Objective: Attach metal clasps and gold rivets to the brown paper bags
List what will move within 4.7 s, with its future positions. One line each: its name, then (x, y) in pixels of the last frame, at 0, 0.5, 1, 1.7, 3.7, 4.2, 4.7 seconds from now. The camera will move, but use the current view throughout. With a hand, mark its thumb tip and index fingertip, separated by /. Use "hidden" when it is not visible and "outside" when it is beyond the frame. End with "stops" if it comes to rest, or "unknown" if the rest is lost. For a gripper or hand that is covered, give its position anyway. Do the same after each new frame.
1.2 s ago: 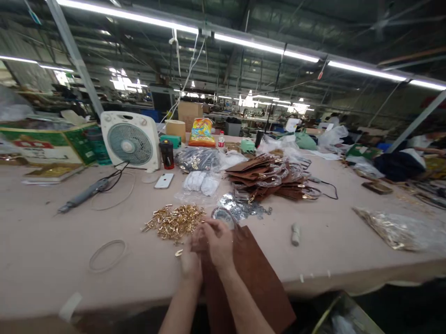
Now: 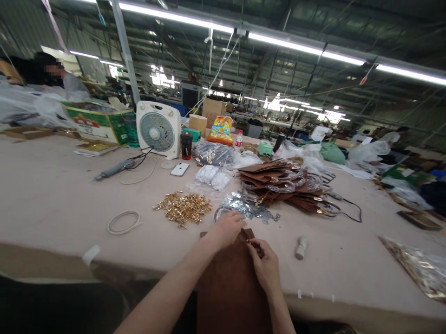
brown bag panel with handle and beige backing: (231, 283) (231, 282) (232, 284) (232, 285) (229, 264) (231, 275) (235, 273)
left hand: (239, 228)/(245, 228) (250, 233)/(249, 234) (250, 219)/(251, 225) (245, 247)/(235, 230) (226, 203)/(231, 220) (238, 215)/(240, 209) unknown

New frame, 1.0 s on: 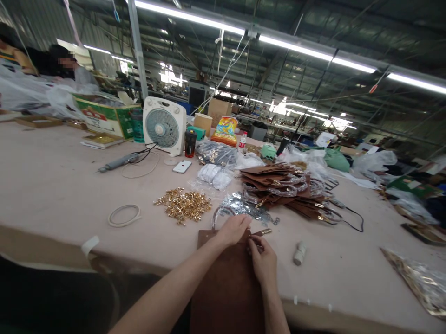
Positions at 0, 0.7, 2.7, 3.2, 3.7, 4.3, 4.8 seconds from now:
brown bag panel with handle and beige backing: (227, 284) (228, 285) (226, 264) (227, 275) (231, 273) (228, 285) (229, 285)
left hand: (249, 220)/(250, 226) (243, 248)/(233, 230) (227, 202)/(231, 219) (238, 215)/(240, 209) unknown

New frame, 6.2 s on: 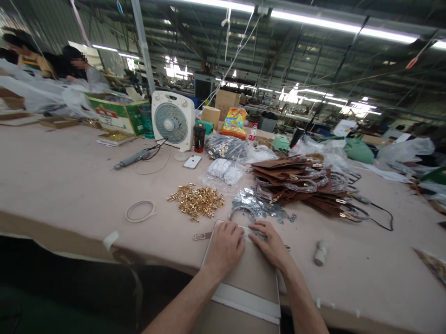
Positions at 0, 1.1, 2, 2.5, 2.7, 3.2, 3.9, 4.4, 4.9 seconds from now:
brown bag panel with handle and beige backing: (242, 280) (242, 280) (238, 263) (240, 261) (240, 259) (241, 260) (241, 280) stops
small silver slotted backing plate: hidden hidden hidden hidden hidden (284, 215) (269, 242) (266, 244) (266, 244)
left hand: (242, 238)/(244, 236) (266, 251)/(265, 242) (269, 246)/(267, 245) (268, 246)/(267, 244) (268, 247)/(267, 244) (268, 247)/(267, 244) (273, 255)/(266, 239) (273, 255)/(266, 240) (270, 253)/(267, 240)
right hand: (251, 233)/(249, 226) (271, 234)/(268, 229) (271, 235)/(267, 234) (289, 224)/(285, 220) (289, 216)/(286, 214) (286, 215)/(284, 217) (276, 242)/(274, 239) (269, 243)/(266, 243) (267, 241)/(265, 240)

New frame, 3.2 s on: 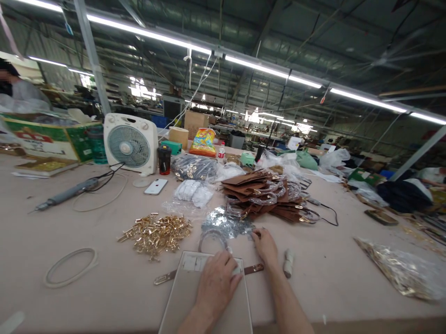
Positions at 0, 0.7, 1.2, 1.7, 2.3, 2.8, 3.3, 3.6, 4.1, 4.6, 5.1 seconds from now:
brown bag panel with handle and beige backing: (209, 302) (210, 330) (209, 332) (209, 329) (211, 307) (216, 308) (212, 332) (213, 330) (211, 332) stops
small silver slotted backing plate: (254, 233) (240, 268) (237, 272) stops
small square silver backing plate: hidden hidden hidden hidden hidden hidden (251, 238) (252, 239) (214, 264) stops
left hand: (238, 275)/(237, 272) (244, 284)/(236, 267) (243, 284)/(236, 268) (241, 282)/(236, 267) (215, 270)/(218, 264) (215, 273)/(220, 264) (219, 282)/(216, 262) (220, 282)/(214, 259) (221, 278)/(214, 259) stops
right hand: (254, 233)/(253, 235) (245, 267)/(244, 264) (237, 270)/(236, 270) (236, 269)/(235, 268) (239, 268)/(236, 270) (257, 238)/(255, 236) (250, 240)/(249, 239) (249, 241)/(251, 241) (213, 263)/(213, 265) (210, 265)/(210, 269) (212, 271)/(210, 275)

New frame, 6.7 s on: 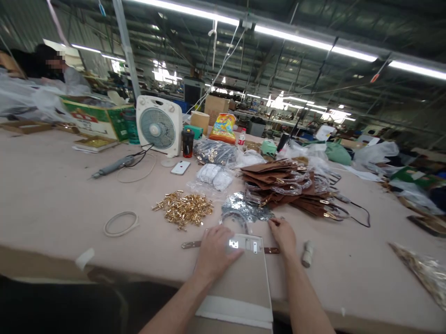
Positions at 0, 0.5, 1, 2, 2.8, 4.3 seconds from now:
brown bag panel with handle and beige backing: (235, 288) (228, 295) (226, 294) (223, 300) (224, 296) (226, 294)
small silver slotted backing plate: hidden (273, 222) (273, 221) (226, 233) (230, 230) (224, 234)
left hand: (239, 252)/(234, 236) (227, 259)/(220, 234) (213, 250)/(212, 240) (214, 268)/(211, 250) (216, 271)/(213, 251) (214, 263)/(211, 253)
right hand: (269, 221)/(269, 222) (273, 225)/(274, 221) (272, 222)/(274, 221) (225, 233)/(223, 233) (229, 232)/(228, 230) (224, 230)/(222, 231)

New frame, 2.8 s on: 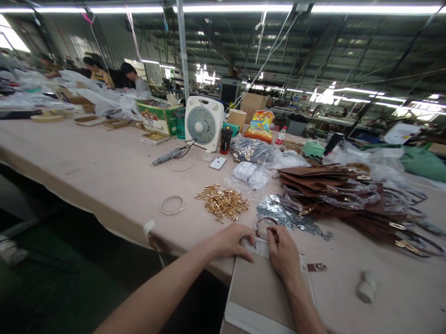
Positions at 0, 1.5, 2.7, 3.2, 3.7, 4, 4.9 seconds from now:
brown bag panel with handle and beige backing: (265, 294) (266, 293) (274, 300) (273, 300) (278, 300) (281, 302) (278, 294)
small tool with grey wrapped handle: (367, 287) (367, 287) (367, 287) (367, 287) (377, 283) (359, 271) (319, 245)
small silver slotted backing plate: (269, 231) (262, 233) (247, 247) (250, 247) (251, 243) stops
left hand: (257, 267)/(253, 247) (254, 259)/(250, 248) (259, 265)/(255, 243) (259, 264)/(257, 241) (256, 255)/(257, 236) (277, 272)/(295, 261) (310, 287)/(305, 265)
right hand: (270, 232)/(268, 231) (264, 230)/(261, 230) (253, 243)/(250, 245) (256, 245)/(255, 241) (366, 268)/(389, 272) (360, 275)/(369, 265) (333, 230)/(326, 236)

